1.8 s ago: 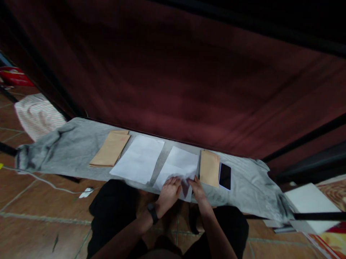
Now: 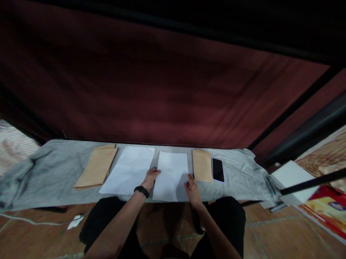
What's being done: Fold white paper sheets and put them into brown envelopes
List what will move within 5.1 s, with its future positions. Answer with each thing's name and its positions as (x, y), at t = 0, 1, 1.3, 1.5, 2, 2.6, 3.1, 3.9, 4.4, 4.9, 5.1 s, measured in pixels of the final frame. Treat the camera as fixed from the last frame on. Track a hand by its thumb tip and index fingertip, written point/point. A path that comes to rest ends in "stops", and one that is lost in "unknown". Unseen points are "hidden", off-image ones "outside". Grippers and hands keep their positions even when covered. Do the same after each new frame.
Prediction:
white paper sheet: (172, 175) (175, 161) (174, 175) (173, 175) (172, 175) (172, 173) (172, 175) stops
right hand: (185, 183)/(186, 175) (189, 169)/(188, 166) (187, 186)/(186, 183) (188, 183)/(187, 182) (189, 180)/(189, 173) (171, 173)/(171, 166) (179, 176)/(183, 167) (179, 181)/(181, 172) (171, 176)/(172, 168) (173, 179)/(175, 170) (178, 180)/(180, 171)

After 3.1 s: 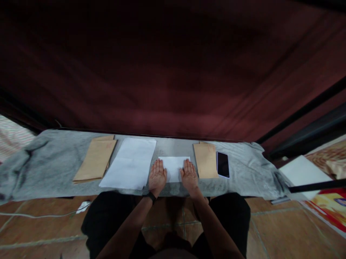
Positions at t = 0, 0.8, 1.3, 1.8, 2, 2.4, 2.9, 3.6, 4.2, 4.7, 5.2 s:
white paper sheet: (174, 169) (174, 169) (175, 169) (175, 170) (174, 171) (176, 176) (171, 188) (172, 180) (172, 179) (181, 166) (178, 167)
left hand: (164, 171)/(161, 161) (165, 175)/(161, 165) (159, 175)/(155, 166) (159, 175)/(159, 172) (159, 178)/(159, 178) (165, 183)/(163, 184) (155, 176)/(163, 177) (163, 175)/(161, 169) (162, 185)/(166, 179) (165, 174)/(160, 167) (179, 178)/(183, 168)
right hand: (182, 170)/(186, 161) (181, 176)/(184, 167) (174, 171)/(174, 163) (176, 173)/(177, 164) (181, 175)/(183, 166) (179, 193)/(173, 180) (181, 188)/(177, 188) (188, 193)/(178, 182) (186, 194)/(178, 183) (185, 176)/(183, 178) (186, 181)/(180, 183)

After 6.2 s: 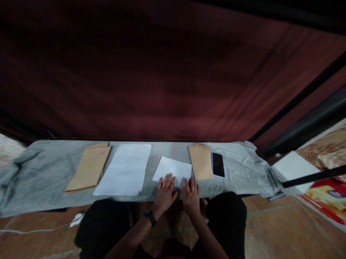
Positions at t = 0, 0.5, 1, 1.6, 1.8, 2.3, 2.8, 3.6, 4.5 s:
white paper sheet: (172, 171) (172, 171) (172, 172) (163, 173) (162, 176) (168, 175) (167, 180) (167, 174) (170, 172)
left hand: (176, 192)/(176, 179) (172, 188)/(176, 180) (174, 186)/(177, 182) (167, 185)/(165, 186) (171, 195)/(172, 196) (156, 177)/(153, 171) unknown
right hand: (184, 191)/(185, 180) (186, 186)/(189, 178) (188, 179)/(189, 176) (176, 175)/(178, 173) (176, 173)/(178, 170) (177, 164)/(177, 154) (176, 186)/(174, 176) (179, 181)/(178, 179) (175, 176)/(175, 167)

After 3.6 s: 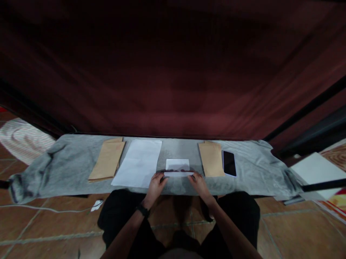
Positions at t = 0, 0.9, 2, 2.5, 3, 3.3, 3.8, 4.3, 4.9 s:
white paper sheet: (178, 169) (181, 167) (178, 168) (178, 168) (178, 166) (179, 167) (178, 167) (178, 158) (182, 169)
left hand: (167, 179)/(168, 177) (174, 173)/(175, 164) (176, 177)/(173, 165) (176, 177)/(173, 166) (183, 172)/(183, 163) (176, 170)/(175, 161) unknown
right hand: (190, 177)/(189, 175) (186, 171)/(186, 162) (186, 174)/(188, 164) (181, 175)/(182, 165) (186, 175)/(187, 165) (186, 174)/(187, 164) (187, 174)/(188, 165) (185, 166)/(182, 162) (184, 176)/(181, 179)

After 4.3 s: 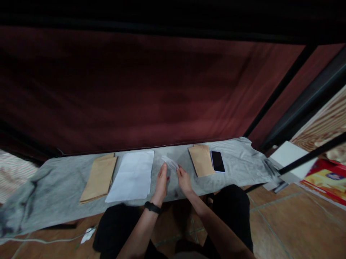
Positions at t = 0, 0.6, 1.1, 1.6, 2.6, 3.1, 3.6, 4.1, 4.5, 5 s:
white paper sheet: (170, 163) (175, 174) stops
brown envelope: (99, 178) (99, 178) (99, 178) (99, 178) (108, 181) (113, 182) (150, 181) (156, 187) (160, 187) (161, 187)
left hand: (166, 168)/(167, 165) (167, 180)/(164, 168) (171, 180)/(170, 171) (169, 181)/(165, 172) unknown
right hand: (177, 170)/(174, 167) (178, 179)/(176, 184) (174, 179)/(172, 171) (180, 177)/(182, 168) unknown

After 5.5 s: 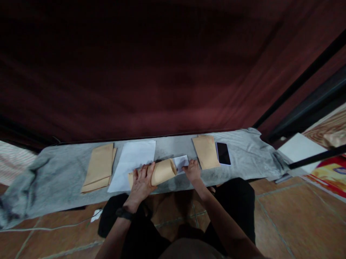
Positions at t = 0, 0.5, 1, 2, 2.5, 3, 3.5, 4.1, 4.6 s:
brown envelope: (154, 175) (151, 174) (152, 174) (167, 170) (177, 157) (176, 160) (173, 160) (172, 161) (171, 162)
left hand: (154, 184)/(153, 163) (153, 184)/(152, 163) (153, 184)/(152, 163) (167, 180)/(170, 159) (169, 171)/(162, 163) (179, 171)/(176, 170) unknown
right hand: (185, 168)/(189, 163) (189, 165)/(190, 162) (192, 165)/(192, 167) unknown

